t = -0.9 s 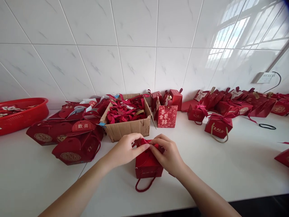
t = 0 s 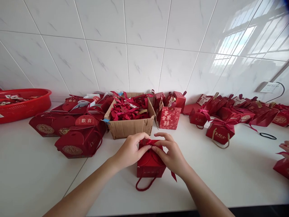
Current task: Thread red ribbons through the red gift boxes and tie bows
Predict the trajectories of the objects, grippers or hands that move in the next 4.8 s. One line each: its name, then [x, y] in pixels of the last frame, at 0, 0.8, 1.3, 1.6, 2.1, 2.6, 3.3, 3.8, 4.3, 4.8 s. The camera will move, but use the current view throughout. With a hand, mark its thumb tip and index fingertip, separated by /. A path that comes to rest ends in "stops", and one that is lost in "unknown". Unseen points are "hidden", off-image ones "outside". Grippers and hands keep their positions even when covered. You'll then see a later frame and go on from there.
red satin ribbon: [150, 144] [151, 142] [155, 143] [155, 143] [153, 144] [147, 149] [148, 150] stops
left hand: [150, 144]/[150, 144] [150, 147]/[153, 148] [152, 143]/[152, 147] [152, 143]/[152, 146] [149, 144]/[150, 145] [146, 142]/[148, 145] [149, 145]/[150, 145] [149, 147]/[149, 148] [155, 143]/[149, 145] [155, 142]/[146, 144]
right hand: [153, 147]/[151, 149] [153, 142]/[149, 149] [158, 141]/[154, 147] [160, 142]/[159, 140] [157, 137]/[158, 135] [158, 147]/[147, 150] [160, 147]/[147, 153] [159, 147]/[148, 155] stops

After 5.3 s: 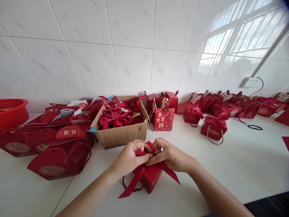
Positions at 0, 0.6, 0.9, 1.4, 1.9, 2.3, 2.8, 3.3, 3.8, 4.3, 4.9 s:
red gift box with cord handle: [149, 171] [151, 170] [150, 171] [150, 173] [152, 173] [152, 172] [152, 171] [152, 173] [145, 179] [147, 178] [149, 176]
red satin ribbon: [147, 160] [153, 159] [152, 159] [151, 160] [154, 159] [153, 160] [155, 158] [154, 158] [152, 161] [153, 163] [154, 164]
left hand: [152, 155]/[138, 156] [154, 156]/[149, 157] [154, 156]/[150, 157] [154, 154]/[148, 157] [154, 155]/[143, 160] [154, 156]/[147, 160] [155, 154]/[141, 161] [154, 151]/[145, 160] [153, 161]/[148, 162] [153, 160]/[149, 163] [154, 159]/[148, 161]
right hand: [155, 157]/[147, 168] [158, 154]/[154, 148] [156, 158]/[160, 155] [155, 152]/[160, 156] [160, 144]/[164, 150] [162, 139]/[166, 148] [157, 143]/[167, 151] [163, 138]/[164, 142] [145, 198]/[139, 188] [146, 202]/[137, 202] [164, 181]/[156, 172]

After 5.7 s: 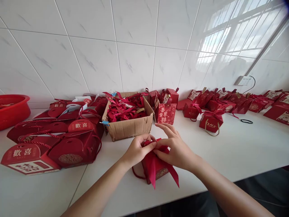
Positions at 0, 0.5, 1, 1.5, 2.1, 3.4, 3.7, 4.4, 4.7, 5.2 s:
red gift box with cord handle: [155, 162] [155, 163] [157, 163] [157, 170] [189, 115] stops
red satin ribbon: [153, 149] [154, 150] [156, 152] [157, 160] [192, 109] stops
red gift box with cord handle: [74, 149] [74, 149] [74, 149] [74, 149] [74, 149] [108, 160] [118, 162] [153, 150] stops
left hand: [157, 142]/[150, 148] [156, 141]/[147, 148] [155, 137]/[156, 145] [155, 138]/[153, 150] [155, 139]/[154, 135] unknown
right hand: [157, 150]/[155, 152] [159, 152]/[157, 155] [169, 164]/[168, 135] [171, 188]/[166, 142] [187, 143]/[197, 129] [187, 155]/[186, 147] [187, 156]/[186, 147] [175, 104]/[170, 104] [165, 144]/[153, 133] [152, 155]/[143, 142]

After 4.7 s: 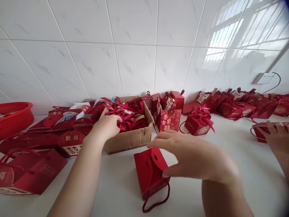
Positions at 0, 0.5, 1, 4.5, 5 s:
red gift box with cord handle: [152, 171] [150, 171] [151, 169] [152, 165] [152, 165]
left hand: [118, 129]/[122, 124] [116, 128]/[119, 130] unknown
right hand: [166, 172]/[150, 154] [149, 184]/[140, 163] [144, 166]/[141, 157] unknown

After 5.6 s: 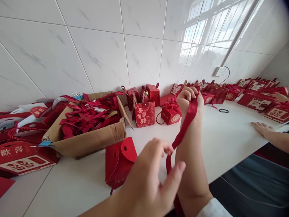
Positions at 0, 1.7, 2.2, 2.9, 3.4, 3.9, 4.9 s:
red gift box with cord handle: [120, 162] [120, 162] [120, 162] [122, 166] [123, 166] [123, 167] [121, 163]
red satin ribbon: [177, 142] [116, 159] [134, 153] [158, 143] [146, 147] [142, 150] [118, 141]
right hand: [195, 86]/[201, 85] [164, 78]/[161, 83] unknown

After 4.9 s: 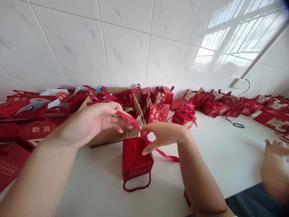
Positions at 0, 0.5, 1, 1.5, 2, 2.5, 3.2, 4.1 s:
red gift box with cord handle: [137, 158] [138, 157] [135, 160] [135, 160] [138, 160] [136, 158] [136, 163] [135, 164]
red satin ribbon: [144, 137] [145, 134] [146, 131] [159, 130] [165, 128] [153, 150] [151, 155] [151, 160]
right hand: [143, 157]/[142, 139] [142, 159]/[140, 140] [142, 114]/[124, 134] [179, 97]/[180, 109] [200, 90]/[201, 98] [140, 130]/[149, 137] [128, 142]/[145, 140] [124, 146]/[132, 147]

